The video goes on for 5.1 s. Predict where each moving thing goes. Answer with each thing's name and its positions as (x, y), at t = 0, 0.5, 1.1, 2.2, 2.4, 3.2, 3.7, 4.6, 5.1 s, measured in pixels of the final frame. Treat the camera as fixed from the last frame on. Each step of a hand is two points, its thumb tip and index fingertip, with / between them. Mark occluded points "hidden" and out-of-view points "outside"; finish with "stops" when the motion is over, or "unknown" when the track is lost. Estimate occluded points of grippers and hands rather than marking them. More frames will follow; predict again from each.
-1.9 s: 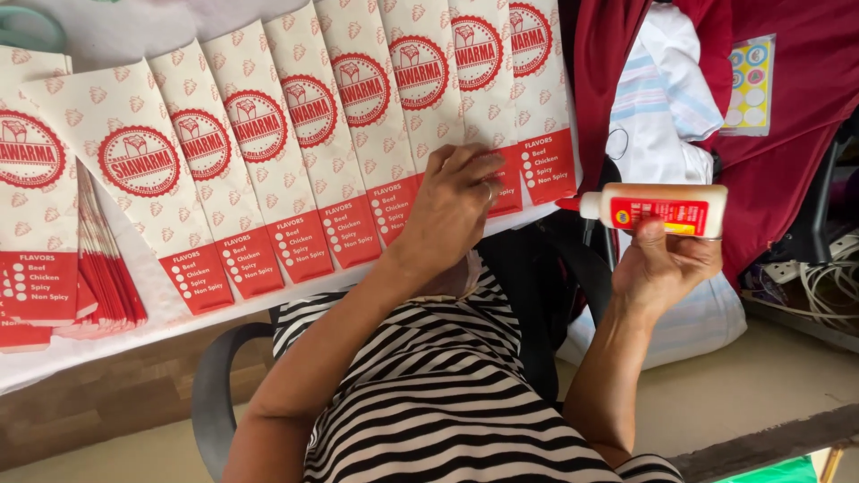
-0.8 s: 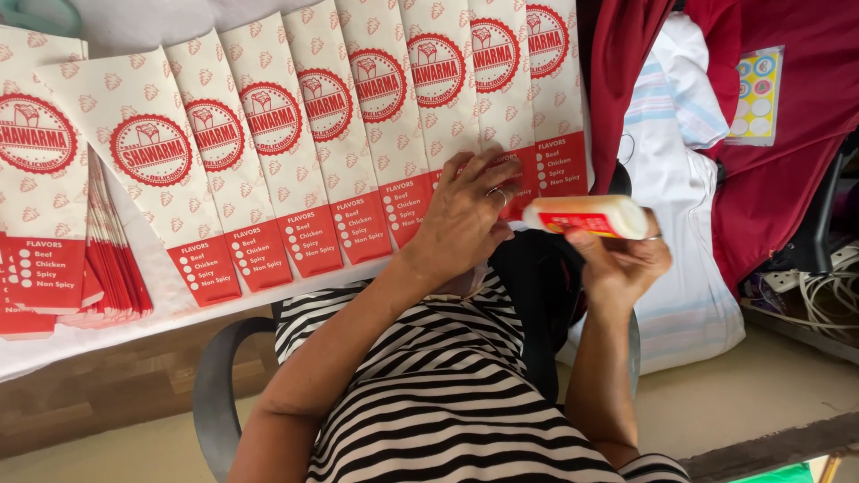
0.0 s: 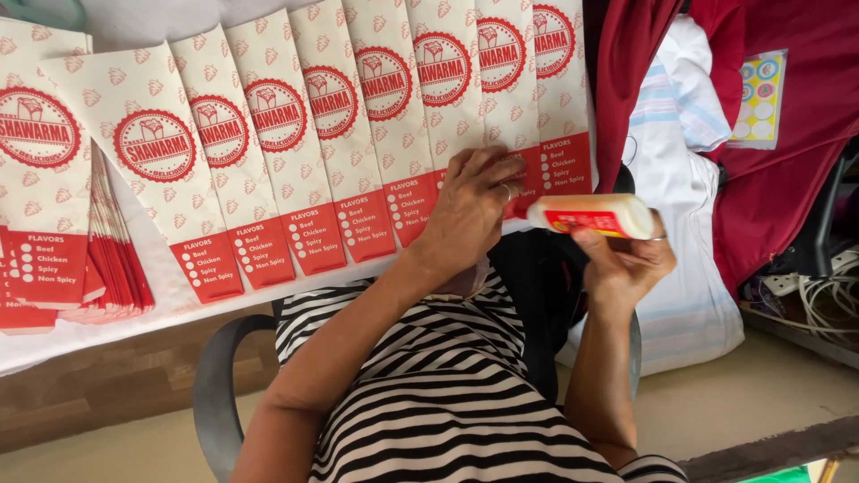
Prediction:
white glue bottle with red label: (588, 215) (597, 213) (575, 216) (532, 223) (537, 221) (511, 225) (479, 229) (508, 226) (567, 220)
left hand: (508, 197)/(523, 188) (511, 192)/(522, 189) (469, 223)/(467, 203) (464, 208)/(471, 200) (460, 206)/(469, 200) (421, 245)/(414, 227) (420, 255)/(413, 226) (398, 221)/(413, 227) (410, 217)/(423, 221)
right hand: (579, 231)/(615, 213) (588, 229)/(632, 210) (566, 234)/(606, 210) (523, 240)/(557, 220) (531, 238)/(565, 216) (504, 241)/(539, 214) (476, 249)/(504, 222) (500, 241)/(531, 214) (560, 237)/(599, 213)

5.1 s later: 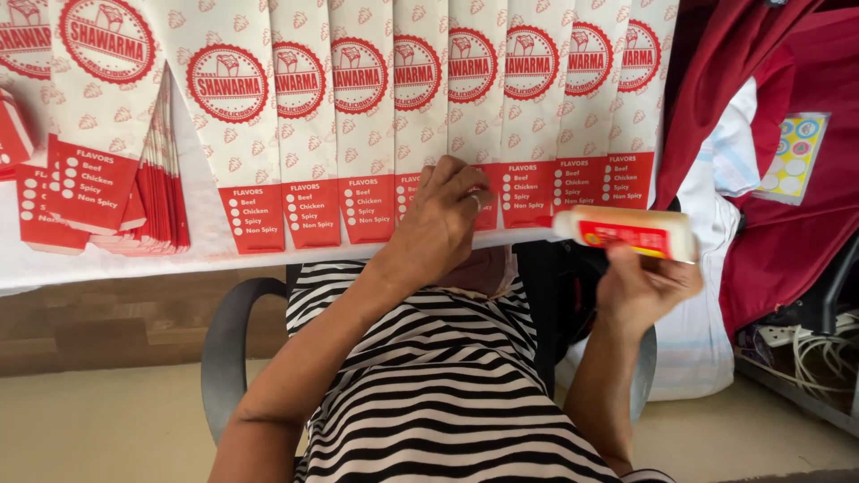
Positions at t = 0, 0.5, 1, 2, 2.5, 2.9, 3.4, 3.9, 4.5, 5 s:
white glue bottle with red label: (621, 232) (592, 233) (616, 234) (517, 226) (478, 225) (472, 228) (502, 228) (514, 229) (534, 226) (437, 226)
left hand: (476, 202)/(487, 208) (511, 206)/(526, 203) (510, 207)/(526, 200) (422, 232)/(416, 221) (412, 254)/(416, 219) (413, 253)/(416, 220) (418, 230)/(417, 219) (397, 213)/(412, 222) (391, 213)/(403, 218) (354, 255)/(348, 230)
right hand: (611, 248)/(655, 231) (579, 245)/(622, 228) (606, 244)/(645, 227) (510, 241)/(545, 217) (474, 243)/(500, 218) (467, 244)/(496, 219) (495, 244)/(526, 222) (512, 243)/(540, 222) (528, 230)/(570, 197) (433, 243)/(459, 216)

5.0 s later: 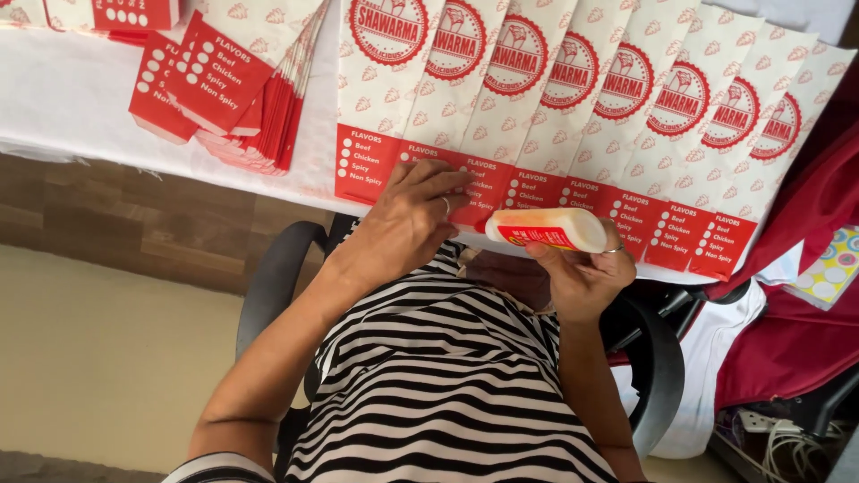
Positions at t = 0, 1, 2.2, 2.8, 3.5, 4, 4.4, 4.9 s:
white glue bottle with red label: (544, 229) (524, 229) (455, 200) (475, 209) (485, 200) (396, 179) (453, 189) (418, 185)
left hand: (455, 233)/(463, 207) (456, 204)/(465, 205) (398, 228)/(402, 189) (396, 198)/(404, 188) (342, 183)/(343, 177) (340, 213)/(338, 172) (343, 201)/(341, 171) (327, 195)/(340, 170)
right hand: (534, 245)/(569, 227) (513, 243)/(548, 226) (449, 216)/(476, 195) (465, 224)/(496, 205) (476, 216)/(510, 191) (380, 202)/(406, 170) (440, 207)/(468, 178) (403, 206)/(429, 181)

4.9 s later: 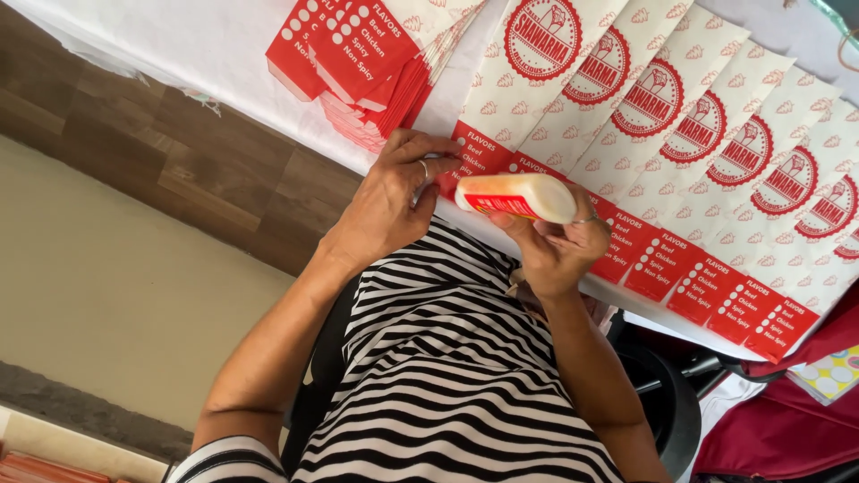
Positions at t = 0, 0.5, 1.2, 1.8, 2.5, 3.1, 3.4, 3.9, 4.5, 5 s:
white glue bottle with red label: (513, 196) (499, 185) outside outside outside outside outside hidden hidden hidden
red and white shawarma paper bag: (825, 264) (825, 264) (825, 264) (825, 264) outside (856, 273) (850, 273) (855, 276) outside outside
left hand: (438, 186)/(463, 165) (425, 180)/(468, 164) (522, 185)/(555, 179) (808, 342)/(805, 325) (806, 364)/(821, 359) (791, 359)/(796, 352) (793, 351)/(783, 341) (788, 344)/(804, 344) (785, 345)/(804, 341) (792, 353)/(811, 336)
right hand: (505, 215)/(539, 197) (490, 206)/(525, 181) (822, 11)/outside outside (845, 380)/(855, 376) (844, 376)/(845, 371) (839, 367)/(848, 372) (836, 359)/outside stops

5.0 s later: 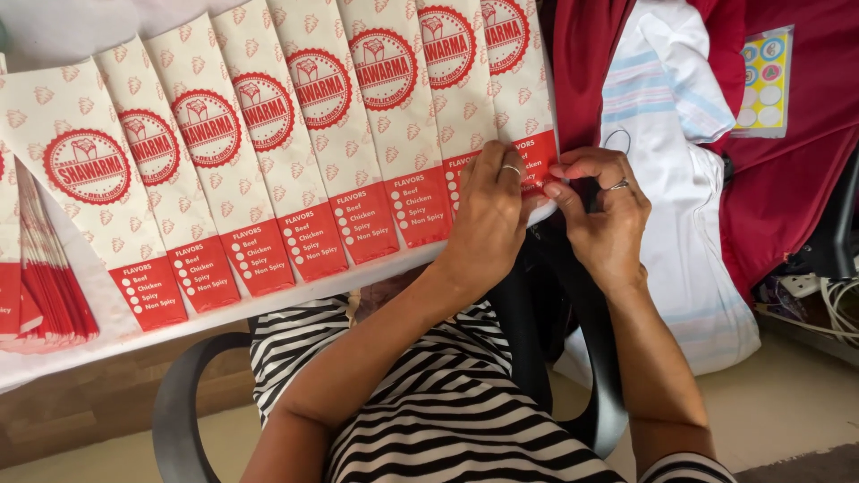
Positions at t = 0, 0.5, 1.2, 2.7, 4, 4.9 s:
red and white shawarma paper bag: (458, 101) (458, 101) (471, 104) (476, 105) stops
left hand: (534, 197)/(523, 174) (513, 206)/(529, 184) (465, 237)/(468, 217) (473, 223)/(462, 205) (430, 252)/(423, 231) (408, 247)/(406, 245)
right hand: (544, 180)/(566, 173) (547, 179)/(562, 171) (490, 224)/(487, 208) (480, 204)/(498, 190) (457, 224)/(454, 204) (434, 236)/(433, 232)

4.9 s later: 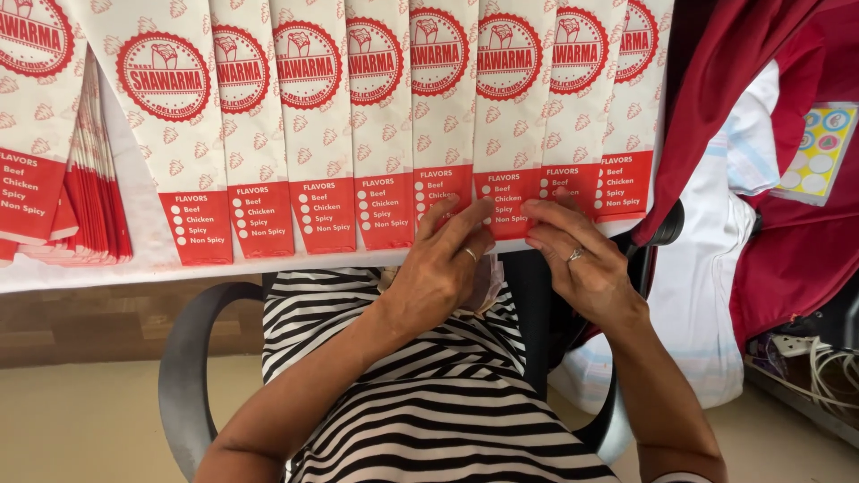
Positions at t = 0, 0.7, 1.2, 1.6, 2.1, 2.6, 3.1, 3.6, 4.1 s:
left hand: (493, 240)/(488, 236) (486, 232)/(484, 218) (494, 230)/(490, 213) (491, 230)/(493, 217) (485, 224)/(487, 209) (480, 219)/(482, 204) (483, 215)/(485, 205) (572, 223)/(581, 215) (566, 221)/(567, 200)
right hand: (526, 234)/(525, 230) (523, 216)/(530, 198) (527, 219)/(533, 200) (560, 218)/(544, 205) (514, 228)/(507, 228) (459, 187)/(453, 183) (493, 249)/(486, 240) (630, 242)/(657, 232) (580, 211)/(621, 198)

